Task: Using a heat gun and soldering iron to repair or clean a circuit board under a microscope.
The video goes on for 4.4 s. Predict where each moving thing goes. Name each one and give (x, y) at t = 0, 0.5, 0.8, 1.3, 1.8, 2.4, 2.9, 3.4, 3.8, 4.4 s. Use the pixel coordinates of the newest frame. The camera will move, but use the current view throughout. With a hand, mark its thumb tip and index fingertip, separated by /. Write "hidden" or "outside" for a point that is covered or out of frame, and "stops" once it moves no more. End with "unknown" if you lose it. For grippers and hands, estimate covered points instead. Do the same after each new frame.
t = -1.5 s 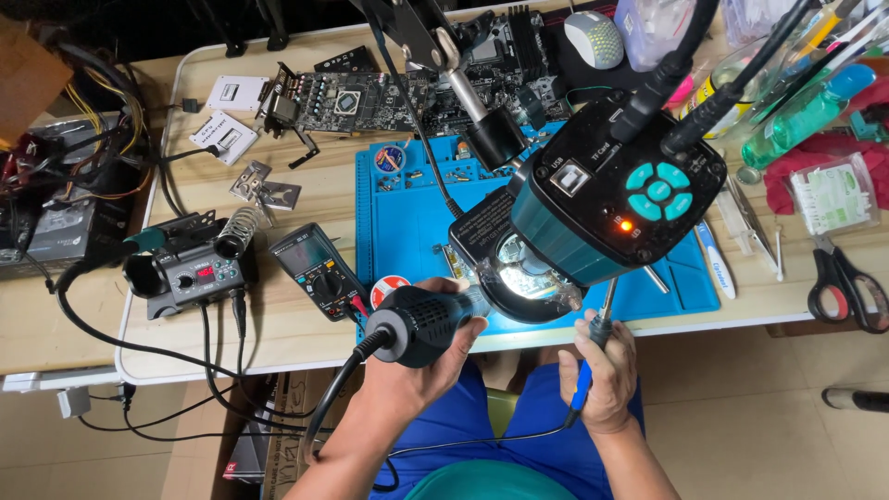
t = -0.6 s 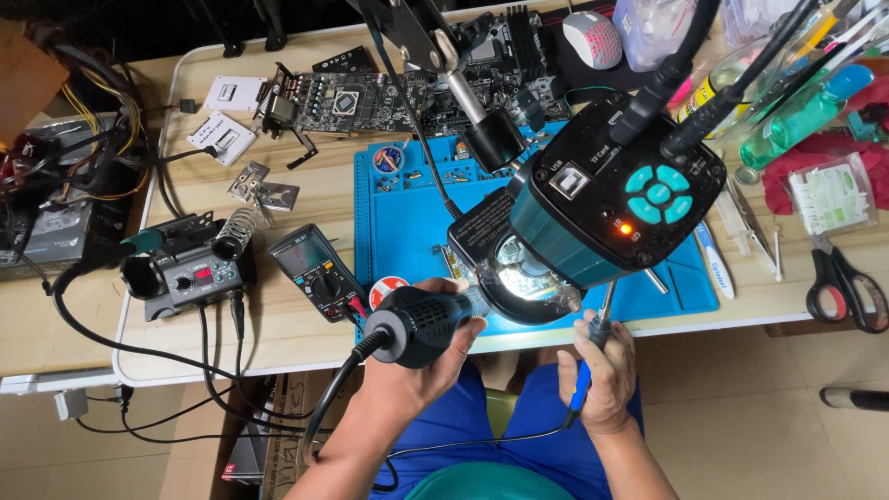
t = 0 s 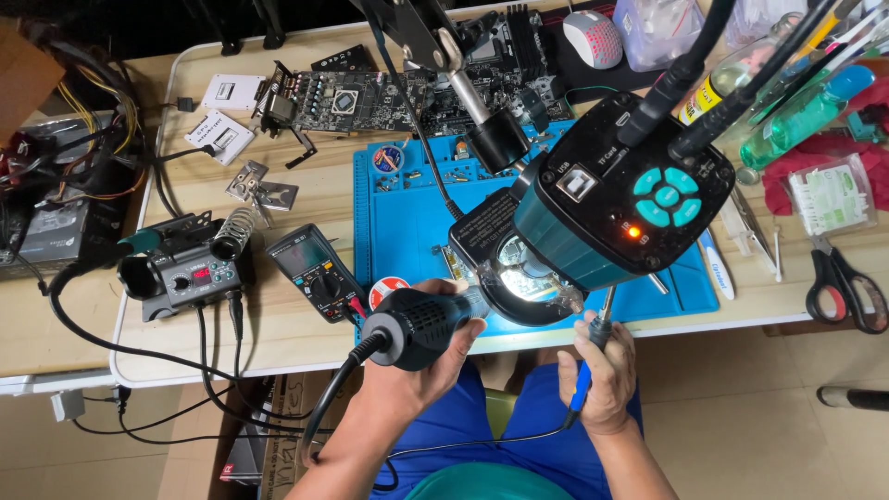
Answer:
left hand: (477, 327)/(454, 291) (476, 327)/(450, 291) (477, 327)/(452, 291) (467, 311)/(446, 285) (477, 309)/(449, 272) (480, 312)/(455, 278) (475, 323)/(453, 291) stops

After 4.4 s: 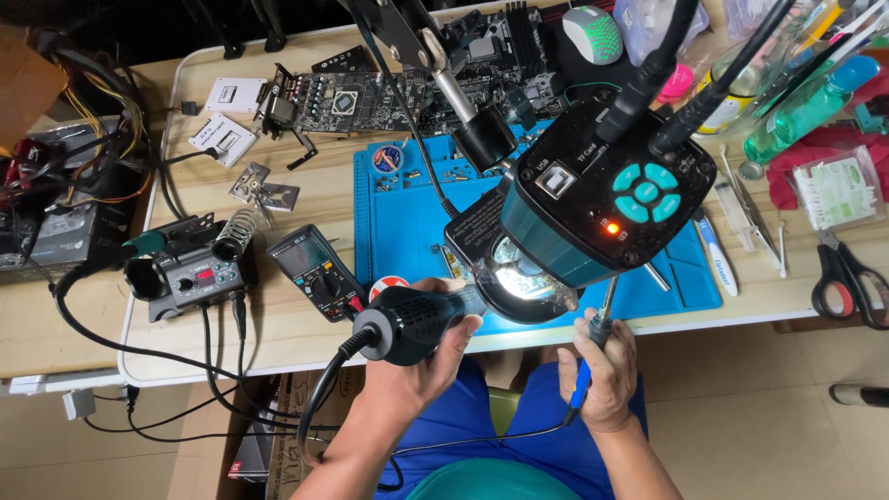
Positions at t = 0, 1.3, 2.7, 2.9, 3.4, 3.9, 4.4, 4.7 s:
black heat gun: (414, 321) (412, 321) (81, 328) (101, 311) (134, 292) (150, 294) stops
blue-handled soldering iron: (592, 353) (590, 352) (581, 352) (581, 352) (578, 350) (578, 353) (594, 406) (588, 437)
left hand: (471, 325)/(454, 295) (472, 325)/(451, 294) (63, 342)/(67, 320) (82, 333)/(80, 307) (87, 357)/(143, 312) (25, 472)/(33, 457) (405, 300)/(410, 269) (397, 303)/(399, 322)
right hand: (563, 351)/(577, 340) (563, 350)/(576, 341) (551, 352)/(569, 336) (550, 352)/(570, 334) (549, 350)/(568, 334) (550, 353)/(569, 338) (567, 413)/(588, 384) (553, 447)/(573, 430)

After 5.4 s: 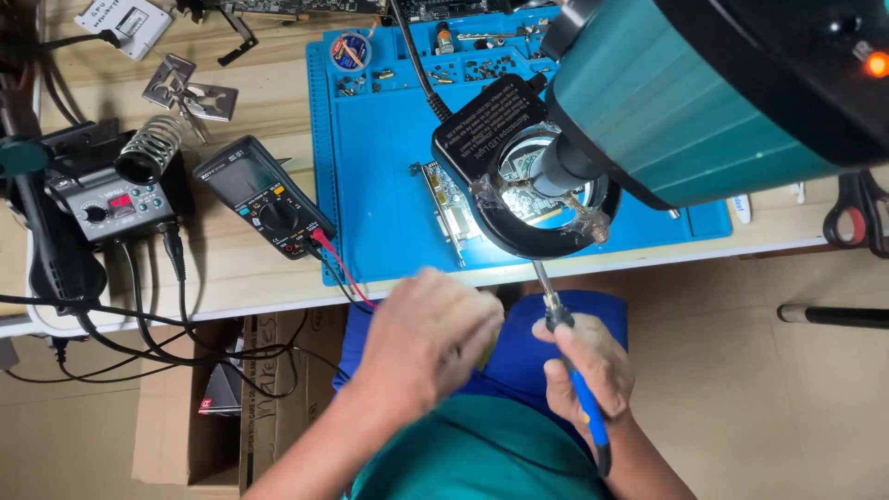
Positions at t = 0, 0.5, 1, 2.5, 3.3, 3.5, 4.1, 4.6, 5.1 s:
blue-handled soldering iron: (574, 364) (603, 307) (613, 303) (620, 282) (607, 285) stops
left hand: (499, 313)/(491, 321) (461, 206)/(454, 228) (468, 200)/(458, 215) (467, 191)/(452, 211) (463, 204)/(461, 210) (464, 205)/(464, 209) (464, 208)/(467, 211) stops
right hand: (550, 370)/(558, 333) (584, 296)/(579, 266) (581, 278)/(594, 263) (591, 267)/(590, 258) (575, 265)/(579, 256) (577, 264)/(580, 254) (575, 262)/(579, 255) (572, 262)/(574, 256) (575, 262)/(581, 254)

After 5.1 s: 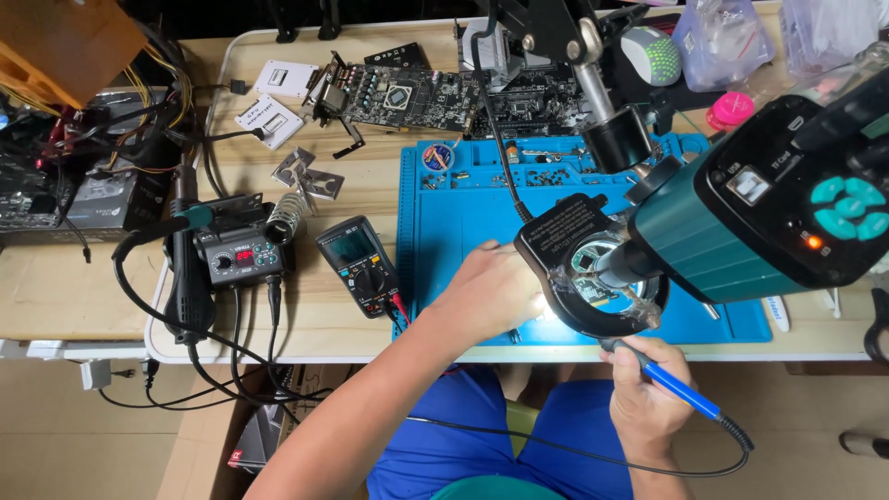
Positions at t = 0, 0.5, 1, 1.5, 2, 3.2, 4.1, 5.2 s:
blue-handled soldering iron: (651, 369) (649, 367) (647, 368) (645, 368) (646, 368) (642, 368) (670, 370) (639, 370)

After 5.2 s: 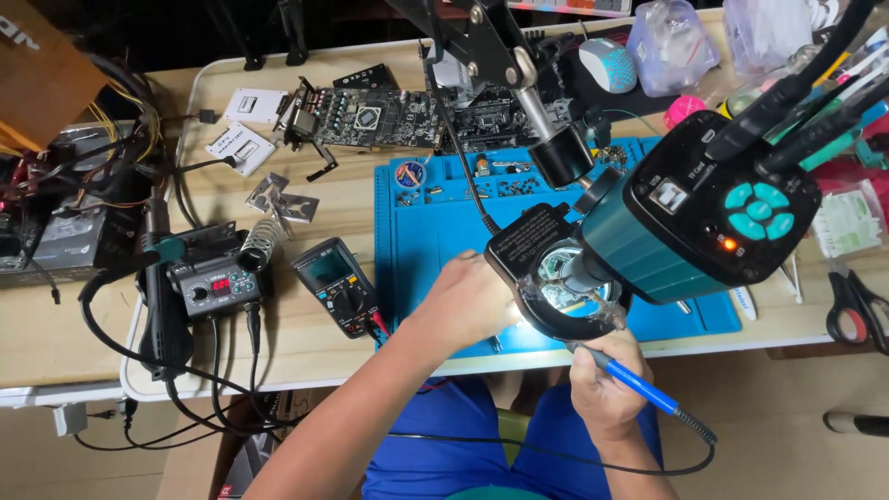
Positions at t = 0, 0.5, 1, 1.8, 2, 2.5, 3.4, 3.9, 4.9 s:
left hand: (506, 298)/(507, 296) (505, 301)/(503, 299) (502, 300)/(502, 297) (505, 297)/(506, 295) (504, 297)/(505, 296) (491, 294)/(494, 297) (491, 295)/(489, 305) (494, 292)/(494, 298) (495, 291)/(495, 299)

